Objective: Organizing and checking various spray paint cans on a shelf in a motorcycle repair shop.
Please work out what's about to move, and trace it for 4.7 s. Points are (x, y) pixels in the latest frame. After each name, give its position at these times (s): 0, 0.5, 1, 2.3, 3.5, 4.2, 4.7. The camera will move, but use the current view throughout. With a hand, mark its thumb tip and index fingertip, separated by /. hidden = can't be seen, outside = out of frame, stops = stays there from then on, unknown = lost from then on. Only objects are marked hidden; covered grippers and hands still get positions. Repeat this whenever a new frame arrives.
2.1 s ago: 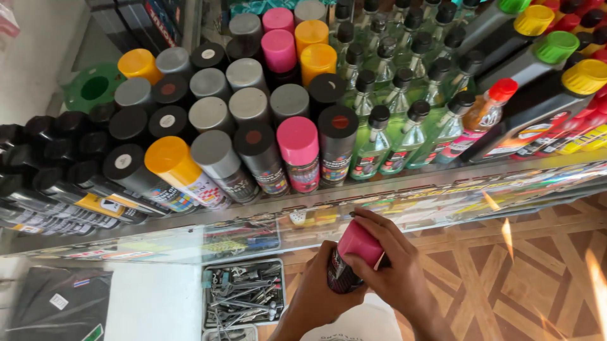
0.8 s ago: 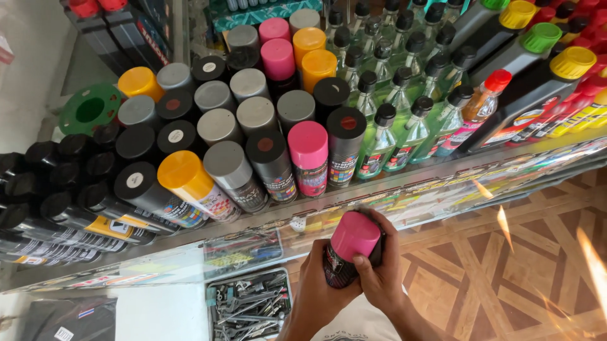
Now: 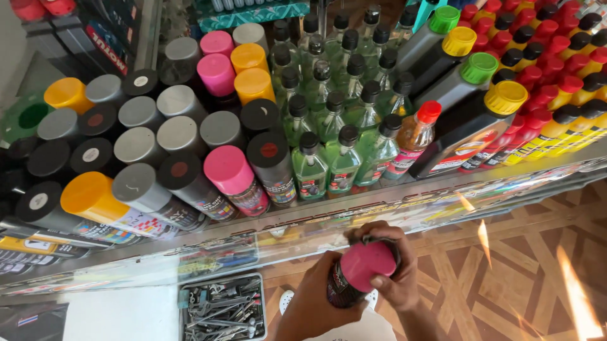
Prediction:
pink-capped spray paint can: (356, 276) (364, 283) (356, 276) (349, 273) (368, 270) (347, 261) (276, 242)
dark wiping rag: (387, 248) (355, 248) (395, 278) (392, 275) (415, 265) (390, 269) (344, 228)
left hand: (362, 307)/(348, 262) (360, 320)/(363, 271) (366, 308)/(352, 266) (363, 306)/(349, 261) (374, 305)/(368, 247) (362, 284)/(338, 249) (294, 280)/(268, 213)
right hand: (371, 280)/(371, 231) (377, 282)/(360, 236) (356, 299)/(366, 251) (348, 296)/(373, 257) (374, 298)/(376, 247) (357, 279)/(360, 252) (343, 217)/(339, 203)

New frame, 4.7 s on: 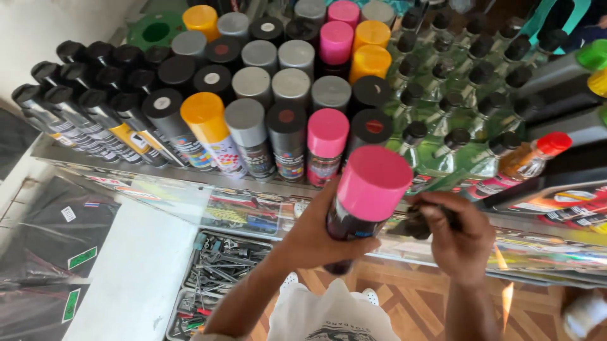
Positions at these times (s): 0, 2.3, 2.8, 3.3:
pink-capped spray paint can: (362, 207) (334, 4) (332, 33) (328, 57)
left hand: (370, 246)/(362, 178) (352, 19)/outside (331, 50)/(323, 10) (316, 57)/(315, 17)

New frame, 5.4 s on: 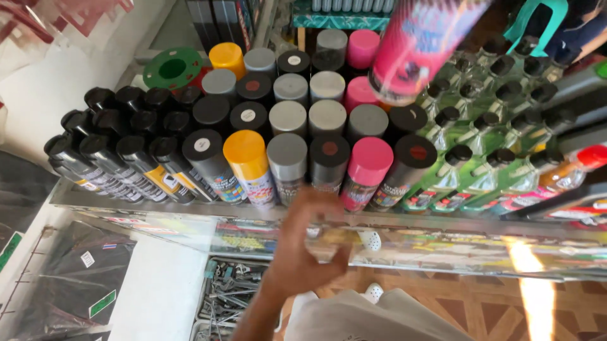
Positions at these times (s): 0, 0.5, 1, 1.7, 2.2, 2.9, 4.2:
pink-capped spray paint can: hidden (419, 237) (406, 251) outside outside (434, 319) (410, 301)
dark wiping rag: hidden (526, 153) (450, 308) outside hidden hidden hidden
left hand: (348, 248)/(338, 217) (405, 285)/(425, 224) (388, 272)/(388, 239) outside/(488, 308) outside/(500, 311) (416, 302)/(424, 280) (396, 306)/(419, 300)

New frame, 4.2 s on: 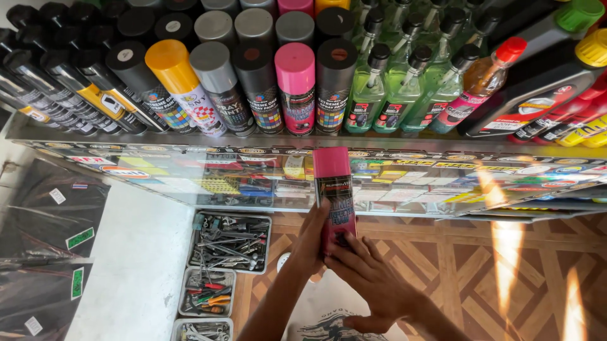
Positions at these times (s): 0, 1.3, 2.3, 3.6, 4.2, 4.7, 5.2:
pink-capped spray paint can: (336, 204) (359, 221) (352, 220) (344, 209) (342, 208) (338, 208) (351, 212)
dark wiping rag: hidden (391, 193) (376, 212) hidden (349, 219) hidden hidden
left hand: (319, 205)/(346, 205) (352, 216)/(362, 203) (346, 220)/(351, 200) (330, 206)/(342, 193) (330, 210)/(343, 196) (327, 211)/(337, 192) (337, 215)/(342, 194)
right hand: (345, 314)/(331, 255) (360, 251)/(373, 193) (356, 259)/(379, 192) (338, 286)/(339, 214) (341, 289)/(339, 231) (338, 280)/(339, 221) (346, 265)/(360, 199)

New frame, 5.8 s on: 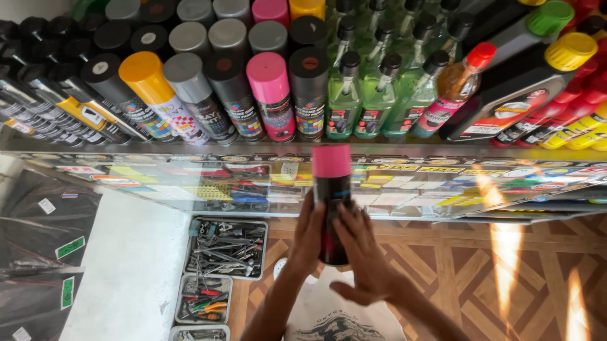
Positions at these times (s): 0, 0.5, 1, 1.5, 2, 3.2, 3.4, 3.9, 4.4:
pink-capped spray paint can: (333, 205) (372, 213) (415, 238) (408, 232) (375, 229) (314, 217) (305, 211) (308, 206) (311, 197)
dark wiping rag: hidden (391, 219) (425, 224) (431, 217) (402, 218) (330, 230) (334, 250) (338, 257) (331, 264)
left hand: (323, 209)/(322, 186) (357, 218)/(356, 193) (409, 240)/(402, 210) (396, 236)/(398, 213) (364, 232)/(367, 208) (316, 219)/(321, 198) (317, 218)/(314, 199) (329, 225)/(309, 193) (332, 217)/(307, 184)
right hand: (333, 278)/(340, 218) (371, 285)/(378, 230) (410, 287)/(426, 219) (408, 276)/(424, 212) (384, 264)/(400, 194) (321, 268)/(337, 215) (334, 262)/(336, 227) (361, 256)/(328, 235) (376, 259)/(324, 238)

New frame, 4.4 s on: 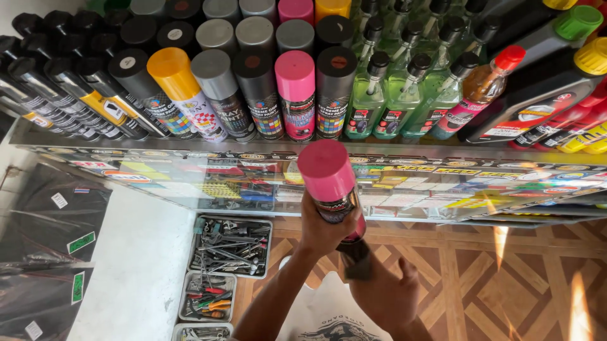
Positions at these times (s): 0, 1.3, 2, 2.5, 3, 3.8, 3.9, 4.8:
pink-capped spray paint can: (335, 194) (360, 220) (355, 222) (372, 242) (394, 245) (411, 245) (409, 247) (292, 152)
dark wiping rag: (357, 260) (366, 198) (376, 223) (405, 224) (435, 228) (469, 245) (462, 240) (331, 142)
left hand: (357, 214)/(332, 181) (361, 250)/(351, 208) (363, 252)/(351, 210) (379, 266)/(372, 228) (402, 272)/(394, 240) (421, 271)/(408, 223) (418, 271)/(406, 223) (305, 187)/(295, 134)
right hand: (402, 256)/(349, 235) (338, 244)/(346, 202) (354, 245)/(364, 198) (374, 252)/(371, 197) (390, 252)/(406, 209) (419, 257)/(438, 227) (423, 260)/(421, 223) (312, 166)/(326, 109)

